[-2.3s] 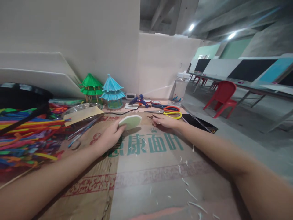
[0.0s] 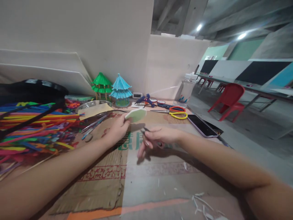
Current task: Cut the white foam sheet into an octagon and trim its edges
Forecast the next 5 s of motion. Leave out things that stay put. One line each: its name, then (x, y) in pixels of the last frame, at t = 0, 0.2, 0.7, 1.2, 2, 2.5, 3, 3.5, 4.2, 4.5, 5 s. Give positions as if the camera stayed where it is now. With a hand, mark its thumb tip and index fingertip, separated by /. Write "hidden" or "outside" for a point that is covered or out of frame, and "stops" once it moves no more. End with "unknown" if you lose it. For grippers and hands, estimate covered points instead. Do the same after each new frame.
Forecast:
green and white foam octagon: (136, 115) (125, 108) (122, 108) (139, 121) (139, 121) (139, 120) (139, 121) (138, 120) (139, 120) (140, 121) (143, 127)
small dark craft knife: (147, 130) (143, 124) (142, 120) (170, 150) (180, 145) (189, 149) (200, 155) (213, 162) (218, 151) (194, 133) (160, 125)
left hand: (130, 117)/(132, 113) (124, 111)/(125, 108) (120, 109)/(121, 107) (137, 122)/(138, 117) (137, 122)/(138, 117) (137, 121)/(138, 117) (137, 121)/(138, 118) (137, 122)/(138, 117) (136, 122)/(138, 117) (138, 124)/(137, 119) (140, 129)/(138, 128)
right hand: (143, 133)/(149, 148) (138, 126)/(136, 130) (134, 119)/(139, 132) (175, 163)/(183, 171) (175, 151)/(168, 159) (148, 165)/(147, 170) (233, 214)/(227, 210) (219, 179)/(229, 192) (219, 160)/(224, 173) (187, 136)/(188, 148) (151, 128)/(152, 130)

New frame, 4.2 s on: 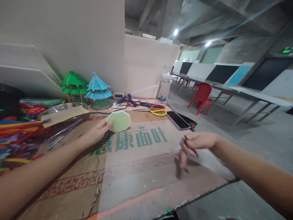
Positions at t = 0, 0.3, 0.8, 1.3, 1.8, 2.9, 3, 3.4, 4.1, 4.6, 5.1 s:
green and white foam octagon: (119, 121) (120, 122) (123, 127) (121, 126) (121, 127) (121, 128) (121, 128) (121, 129) stops
small dark craft knife: (187, 141) (168, 128) (140, 124) (140, 122) (137, 123) (135, 125) (135, 125) (135, 127) stops
left hand: (115, 123)/(118, 118) (117, 124)/(118, 120) (119, 130)/(118, 129) (115, 129)/(116, 130) (113, 130)/(120, 127) (115, 130)/(121, 128) stops
right hand: (186, 148)/(192, 158) (162, 131)/(165, 142) (131, 128)/(133, 130) (139, 124)/(133, 116) (136, 125)/(131, 120) (135, 127)/(132, 125) (135, 127)/(132, 125) (135, 128)/(132, 128) stops

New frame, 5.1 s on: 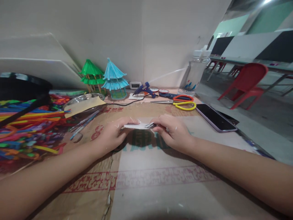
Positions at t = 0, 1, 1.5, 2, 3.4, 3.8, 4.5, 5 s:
small dark craft knife: (153, 125) (150, 127) (152, 126) (159, 121) (156, 120) (155, 121) stops
left hand: (131, 127)/(138, 125) (131, 129)/(138, 126) (132, 128)/(139, 126) (137, 124)/(139, 119) (131, 127)/(132, 128) (132, 127)/(132, 128) (132, 129)/(134, 127) (133, 130)/(136, 127)
right hand: (154, 128)/(150, 126) (151, 131)/(147, 128) (152, 128)/(148, 126) (152, 125)/(151, 121) (155, 123)/(149, 118) (156, 123)/(150, 119) (153, 125)/(147, 117) (154, 126)/(148, 119)

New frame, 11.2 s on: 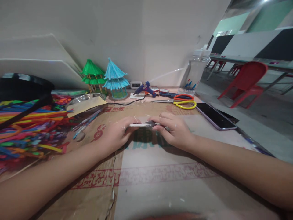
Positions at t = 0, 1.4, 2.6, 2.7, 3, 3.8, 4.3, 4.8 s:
small dark craft knife: (153, 123) (152, 125) (160, 116) (159, 116) (157, 118) (157, 118) (155, 121) (155, 122)
right hand: (154, 127)/(148, 122) (153, 129)/(147, 123) (158, 119)/(152, 113) (158, 119)/(152, 113) (157, 121)/(151, 116) (157, 121)/(152, 118) (155, 125)/(150, 120) (155, 125)/(149, 121)

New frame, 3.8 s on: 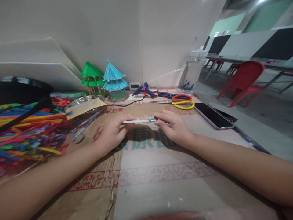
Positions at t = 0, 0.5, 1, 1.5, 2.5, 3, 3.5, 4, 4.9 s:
small dark craft knife: (156, 119) (153, 122) (153, 123) (154, 121) (150, 124) (152, 125) (151, 125) (161, 119) (156, 117)
right hand: (155, 122)/(150, 118) (153, 125)/(148, 121) (153, 126)/(147, 121) (153, 125)/(149, 121) (152, 127)/(147, 123) (151, 129)/(146, 124) (151, 127)/(146, 124) (152, 122)/(153, 123) (155, 120)/(150, 116)

